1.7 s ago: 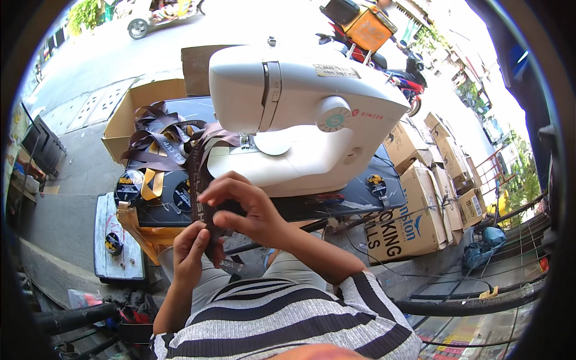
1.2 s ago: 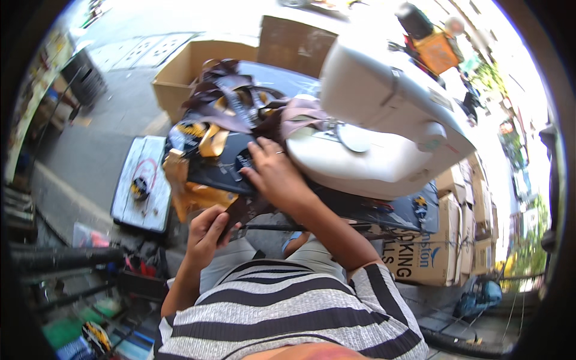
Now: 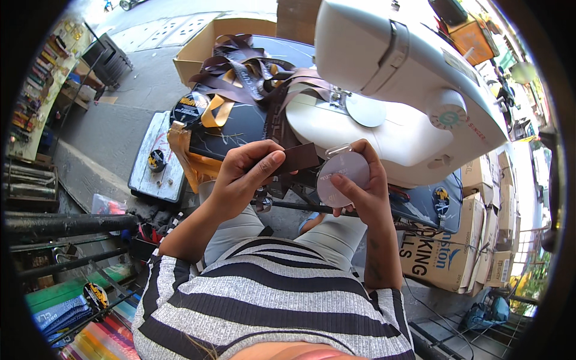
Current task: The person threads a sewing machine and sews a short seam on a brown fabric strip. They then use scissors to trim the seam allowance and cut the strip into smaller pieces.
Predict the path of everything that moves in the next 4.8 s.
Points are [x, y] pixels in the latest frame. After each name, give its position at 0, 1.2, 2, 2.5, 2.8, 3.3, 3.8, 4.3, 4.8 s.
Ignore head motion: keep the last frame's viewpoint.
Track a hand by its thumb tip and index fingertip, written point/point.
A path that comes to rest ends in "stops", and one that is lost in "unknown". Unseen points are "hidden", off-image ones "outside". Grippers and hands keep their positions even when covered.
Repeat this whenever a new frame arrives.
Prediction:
brown printed ribbon strip: [298, 158] [347, 180] [344, 183] [348, 183] [348, 182] [346, 181] [347, 179] [322, 162] [331, 175]
round acrylic medal with metal loop: [343, 178] [382, 184] [381, 188] [383, 190] [385, 188] [382, 188] [378, 190] [372, 181] [355, 186]
left hand: [280, 154]/[290, 161] [335, 173]/[335, 182] [332, 180]/[332, 182] [336, 180]/[333, 183] [334, 176]/[333, 181] [332, 175]/[333, 181] [334, 177]/[333, 181] [314, 155]/[317, 162] [319, 171]/[318, 171]
right hand: [333, 176]/[345, 155] [389, 185]/[386, 146] [385, 187]/[385, 149] [390, 190]/[388, 150] [390, 188]/[389, 148] [388, 186]/[387, 146] [384, 188]/[383, 147] [375, 177]/[381, 149] [335, 189]/[361, 162]

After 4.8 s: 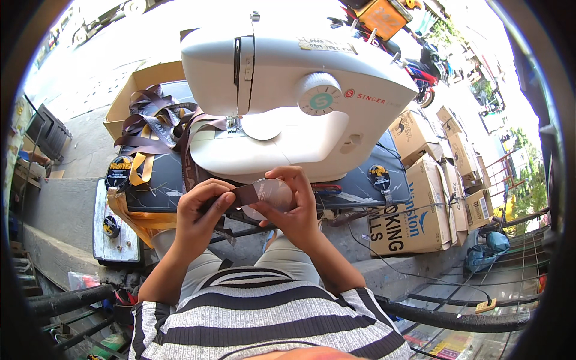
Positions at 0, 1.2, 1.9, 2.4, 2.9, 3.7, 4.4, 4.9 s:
round acrylic medal with metal loop: [269, 198] [266, 202] [270, 196] [281, 194] [281, 190] [275, 192] hidden hidden
left hand: [232, 196]/[233, 196] [235, 196]/[236, 196] [228, 191]/[232, 196] [243, 197]/[245, 207] [240, 195]/[247, 203] [236, 194]/[241, 198] stops
right hand: [254, 207]/[270, 174] [247, 218]/[251, 185] [253, 218]/[259, 180] [264, 212]/[279, 172] [276, 210]/[281, 165] [266, 219]/[277, 169] unknown

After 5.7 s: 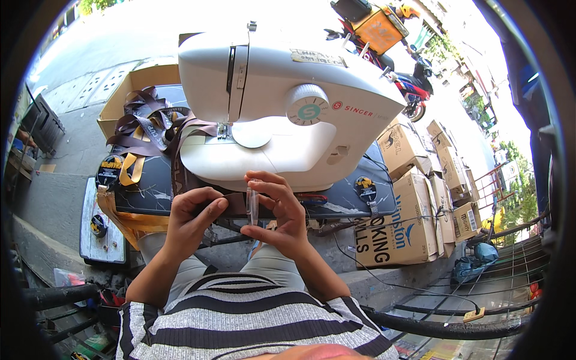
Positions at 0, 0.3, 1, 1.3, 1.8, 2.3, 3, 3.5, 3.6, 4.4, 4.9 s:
brown printed ribbon strip: [235, 204] [226, 194] [199, 191] [205, 196] [209, 202] [208, 207] [205, 214] [205, 212] [207, 212] [211, 216] [220, 216]
round acrylic medal with metal loop: [254, 204] [255, 200] [219, 193] [219, 194] [223, 195] [221, 200] [218, 206] [216, 207] [216, 207] [219, 209] [222, 211]
left hand: [224, 202]/[226, 207] [214, 191]/[218, 196] [185, 194]/[191, 193] [192, 199]/[197, 199] [197, 205]/[200, 206] [194, 208]/[197, 210] [192, 217]/[195, 214] [196, 213]/[198, 213] [197, 213]/[199, 213] [197, 211]/[200, 216] [204, 214]/[203, 215]
right hand: [242, 235]/[252, 185] [243, 224]/[256, 173] [213, 229]/[217, 179] [213, 230]/[217, 182] [217, 235]/[222, 178] [217, 242]/[217, 185] [219, 248]/[214, 191] [215, 247]/[210, 194] [215, 247]/[210, 195] [218, 248]/[215, 195] [219, 250]/[215, 197]

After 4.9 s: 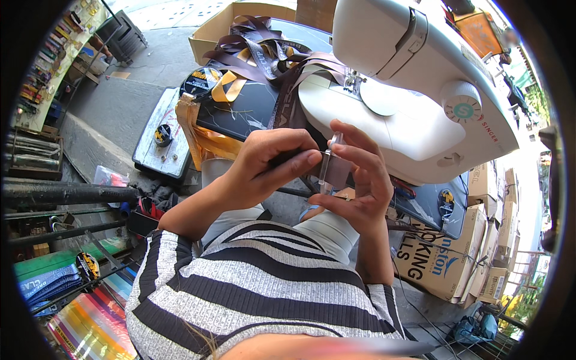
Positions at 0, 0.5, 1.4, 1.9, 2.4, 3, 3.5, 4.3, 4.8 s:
brown printed ribbon strip: [331, 169] [331, 159] [312, 154] [309, 164] [327, 162] [329, 143] [334, 149] [343, 168] [282, 158]
round acrylic medal with metal loop: [335, 165] [332, 153] [368, 153] [378, 173] [381, 159] [385, 152] [387, 159] [396, 175] [383, 135]
left hand: [315, 160]/[311, 161] [315, 156]/[312, 158] [316, 123]/[308, 157] [331, 184]/[332, 172] [335, 139]/[329, 153] [344, 113]/[345, 141] [347, 117]/[348, 141] [345, 156]/[351, 158] [345, 116]/[337, 113]
right hand: [310, 204]/[335, 147] [310, 198]/[332, 156] [345, 172]/[336, 156] [342, 189]/[348, 183] [353, 173]/[348, 162] [363, 168]/[355, 149] [362, 174]/[358, 157] [362, 173]/[359, 166] [366, 149]/[356, 124]

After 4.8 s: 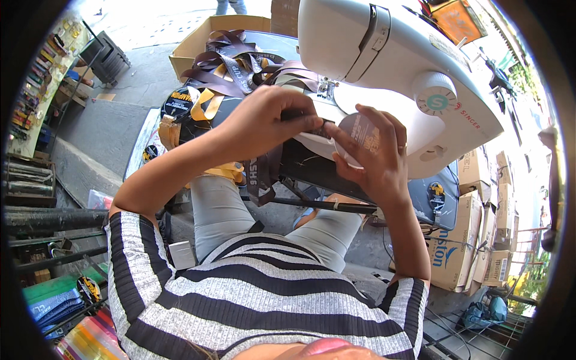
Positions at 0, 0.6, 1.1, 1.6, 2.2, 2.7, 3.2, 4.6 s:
brown printed ribbon strip: [262, 171] [263, 147] stops
round acrylic medal with metal loop: [360, 138] [354, 112] [351, 110] [352, 110] [350, 111] [352, 111] [351, 109] [354, 107]
left hand: [319, 123]/[312, 121] [315, 103]/[309, 90] [314, 102]/[308, 95] [314, 100]/[308, 95] [315, 99]/[311, 95] [318, 96]/[310, 93] [316, 96]/[310, 93] [315, 91]/[306, 89]
right hand: [345, 153]/[331, 130] [342, 127]/[332, 105] [341, 126]/[332, 104] [340, 125]/[333, 102] [337, 120]/[337, 102] [341, 121]/[336, 102] [342, 120]/[337, 103] [340, 114]/[356, 95]

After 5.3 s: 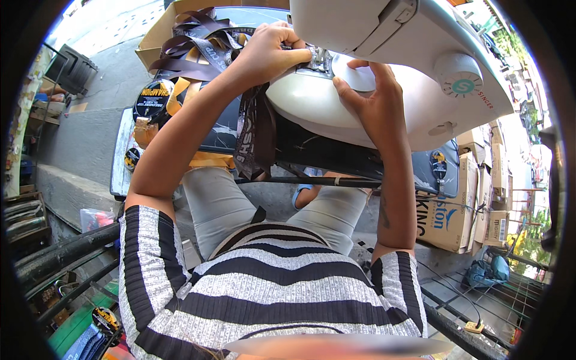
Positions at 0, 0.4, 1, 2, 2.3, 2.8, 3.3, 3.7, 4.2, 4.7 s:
brown printed ribbon strip: [256, 132] [256, 130] [254, 129] [252, 129] [252, 128] [256, 129] [256, 130] [245, 125] [253, 119] [218, 117]
round acrylic medal with metal loop: [355, 74] [354, 73] [353, 72] [346, 65] [345, 62] hidden hidden hidden hidden hidden
left hand: [309, 60]/[296, 56] [311, 56]/[298, 54] [304, 53]/[301, 50] [303, 48]/[300, 47] [305, 43]/[302, 43] [305, 37]/[297, 45] [294, 38]/[296, 40] [284, 36]/[287, 34] [300, 55]/[298, 42] [250, 110]/[246, 82]
right hand: [338, 82]/[355, 65] [338, 79]/[354, 61] [340, 76]/[354, 64] [338, 67]/[350, 53] [338, 62]/[347, 54] [345, 58]/[343, 48] [348, 54]/[345, 40] [377, 59]/[367, 47] [302, 177]/[301, 146] [237, 177]/[235, 129]

